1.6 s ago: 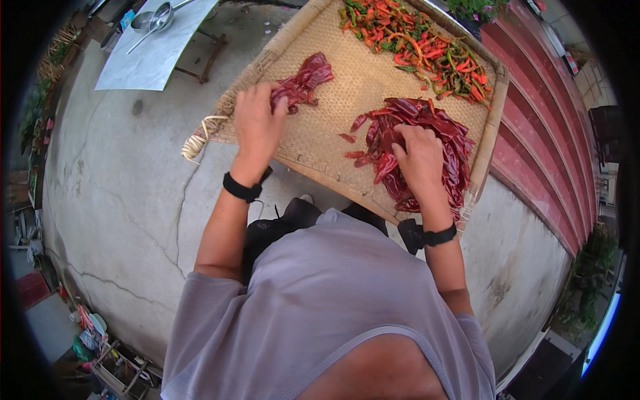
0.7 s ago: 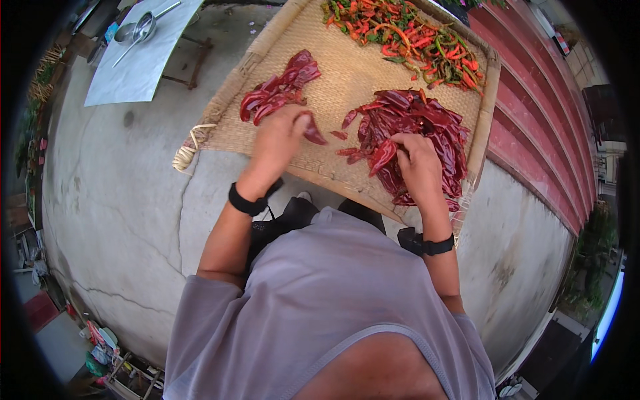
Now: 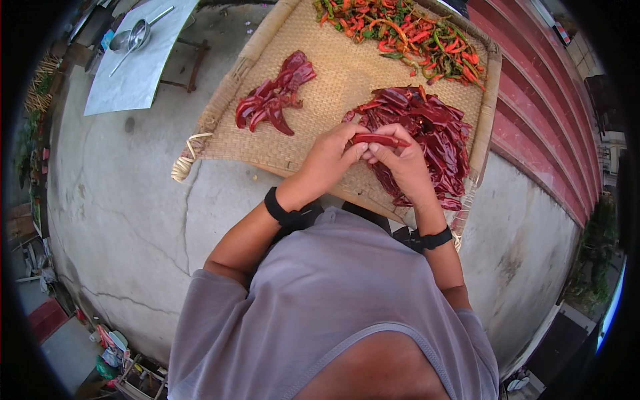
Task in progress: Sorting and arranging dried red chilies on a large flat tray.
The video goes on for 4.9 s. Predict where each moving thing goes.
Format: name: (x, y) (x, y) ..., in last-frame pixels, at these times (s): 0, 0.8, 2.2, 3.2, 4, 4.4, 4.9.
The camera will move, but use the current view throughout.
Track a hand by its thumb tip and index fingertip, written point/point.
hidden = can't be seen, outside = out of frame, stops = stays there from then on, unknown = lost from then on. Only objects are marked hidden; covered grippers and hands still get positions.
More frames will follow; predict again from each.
bright red dried chili: (378, 140) (297, 93) stops
long pointed dried chili: hidden hidden hidden (369, 124) (384, 137) (319, 83) (316, 86)
dried red chili: hidden hidden hidden hidden hidden (387, 152) (364, 142)
left hand: (366, 148)/(368, 135) (334, 111)/(333, 94) (335, 128)/(338, 108) (359, 147)/(358, 125) (371, 151)/(376, 138) (312, 94)/(313, 79) (360, 146)/(368, 127)
right hand: (373, 145)/(373, 135) (355, 111)/(356, 105) (373, 112)/(371, 107) (384, 140)/(388, 126) (388, 148)/(379, 145) (380, 152)/(382, 146) (368, 154)/(367, 140)

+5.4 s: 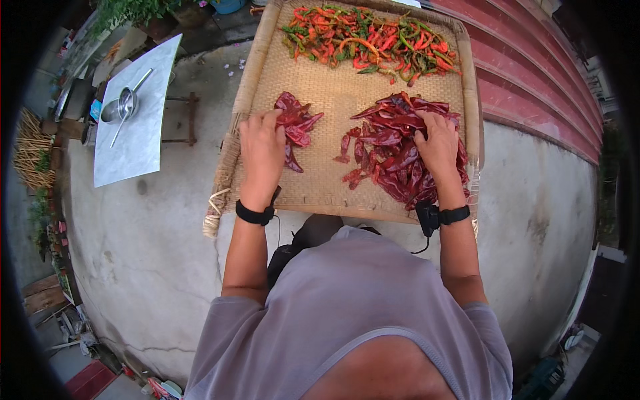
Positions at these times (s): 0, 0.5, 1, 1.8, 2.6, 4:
dried red chili: (270, 128) (271, 155) hidden hidden hidden hidden
dried red chili: (418, 125) (365, 156) (265, 117) (263, 125) hidden hidden
small thin dried chili: (344, 148) (344, 148) (344, 148) (344, 148) (340, 161) (324, 151)
left hand: (278, 128)/(280, 112) (359, 163)/(366, 138) (276, 120)/(272, 103) (265, 143)/(257, 131) (339, 173)/(339, 162) (312, 170)/(311, 157)
right hand: (419, 133)/(420, 112) (362, 158)/(364, 145) (393, 147)/(389, 130) (375, 174)/(366, 161) (360, 164)/(359, 158) (346, 158)/(348, 137)

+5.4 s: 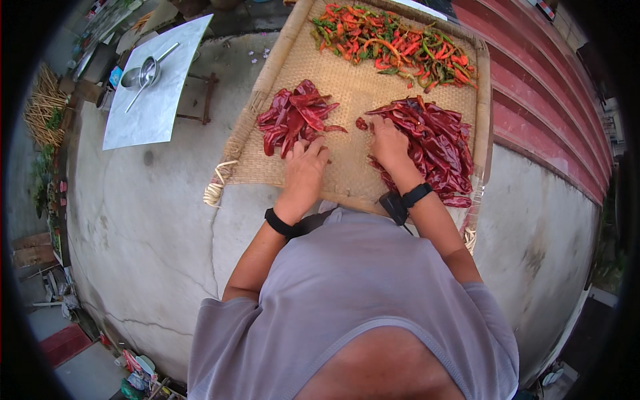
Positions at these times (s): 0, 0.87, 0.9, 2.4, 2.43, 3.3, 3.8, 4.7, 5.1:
dried red chili: hidden hidden hidden (385, 162) (385, 162) (376, 161) (375, 185) hidden hidden
left hand: (316, 164)/(326, 151) (355, 149)/(356, 143) (349, 144)/(350, 138) (353, 159)/(360, 138) (359, 161)/(367, 141) (346, 168)/(350, 139) (369, 193)/(384, 178) (348, 168)/(354, 149) (339, 158)/(338, 150)
right hand: (376, 135)/(375, 121) (423, 186)/(425, 176) (422, 189)/(424, 178) (415, 165)/(412, 152) (413, 165)/(410, 152) (380, 158)/(377, 149) (424, 163)/(422, 154) (391, 175)/(391, 168) (421, 189)/(423, 178)

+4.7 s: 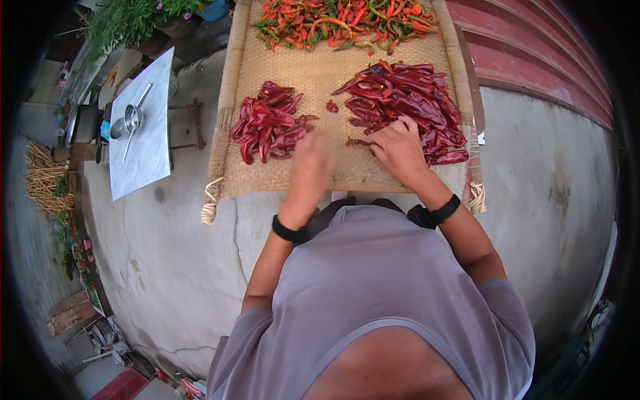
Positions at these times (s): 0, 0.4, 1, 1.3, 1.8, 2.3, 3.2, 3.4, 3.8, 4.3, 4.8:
dried red chili: hidden (410, 152) (417, 146) (397, 152) (278, 137) (282, 144) hidden hidden hidden hidden hidden
left hand: (326, 154)/(326, 133) (316, 146)/(312, 139) (359, 164)/(360, 139) (383, 159)/(387, 140) (297, 144)/(287, 129) (336, 137)/(333, 125) (334, 123)/(327, 104) (325, 129)/(322, 126) (306, 124)/(292, 107) (340, 127)/(333, 114) (331, 114)/(323, 104)
right hand: (374, 148)/(372, 141) (407, 153)/(406, 142) (410, 146)/(411, 133) (399, 156)/(396, 143) (418, 116)/(419, 100) (361, 140)/(361, 133) (341, 122)/(336, 117) (355, 107)/(351, 97) (367, 111)/(357, 91) (362, 109)/(364, 101) (369, 102)/(369, 98)

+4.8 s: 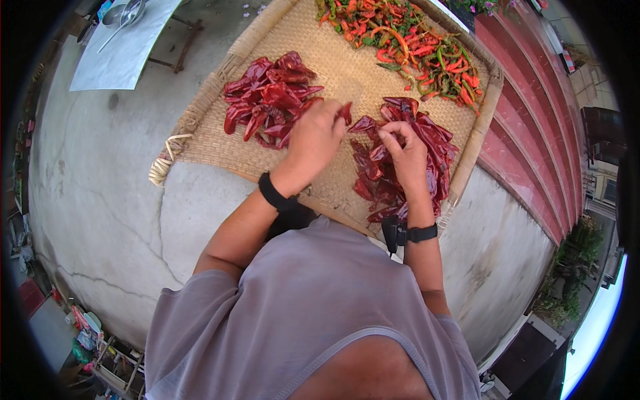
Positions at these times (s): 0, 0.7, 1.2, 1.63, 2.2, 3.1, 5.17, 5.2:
wrinkled dried red chili: (364, 125) (353, 131) (336, 129) stops
narrow dried red chili: (344, 112) (338, 92) stops
long glossy red chili: hidden hidden (371, 144) (318, 89) (315, 116) stops
left hand: (341, 126)/(340, 112) (336, 128)/(336, 124) (370, 156)/(362, 123) (318, 113)/(310, 83) (355, 140)/(357, 123) (364, 167)/(365, 145) (375, 184)/(380, 165) (380, 188)/(385, 171)
right hand: (382, 135)/(384, 131) (385, 125)/(373, 127) (385, 126)/(379, 115) (377, 130)/(378, 111) (372, 135)/(370, 123) (376, 164)/(378, 150) (402, 190)/(402, 176) (394, 193)/(393, 179)

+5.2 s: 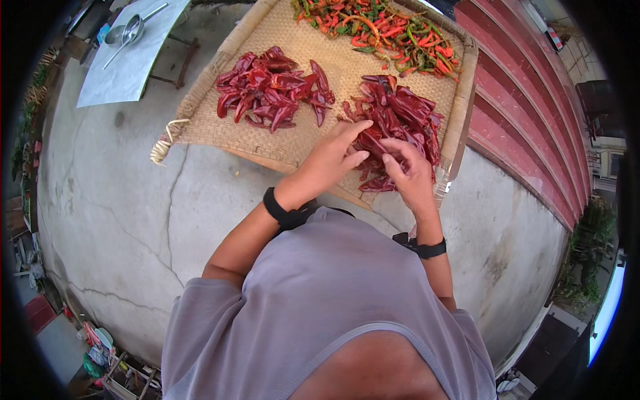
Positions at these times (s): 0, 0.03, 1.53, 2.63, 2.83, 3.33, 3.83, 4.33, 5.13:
broad dried red chili: hidden hidden (412, 112) (311, 45) (297, 60) (305, 60) stops
dried red chili: hidden hidden hidden (396, 126) (399, 126) (368, 121) (281, 50) (279, 54) hidden
dried red chili: hidden hidden hidden hidden hidden hidden (388, 96) (363, 123) (313, 79)
left hand: (360, 149)/(363, 131) (365, 152)/(368, 136) (274, 76)/(275, 67) (301, 65)/(298, 41) (292, 85)/(296, 62) (354, 124)/(360, 111) (285, 64)/(285, 50) (352, 126)/(361, 112) (306, 98)/(310, 85)
right hand: (390, 156)/(388, 143) (383, 159)/(380, 147) (415, 130)/(420, 113) (392, 135)/(402, 120) (397, 136)/(405, 122) (371, 132)/(372, 115) (379, 108)/(389, 92) (362, 128)/(360, 118) (381, 120)/(386, 107)

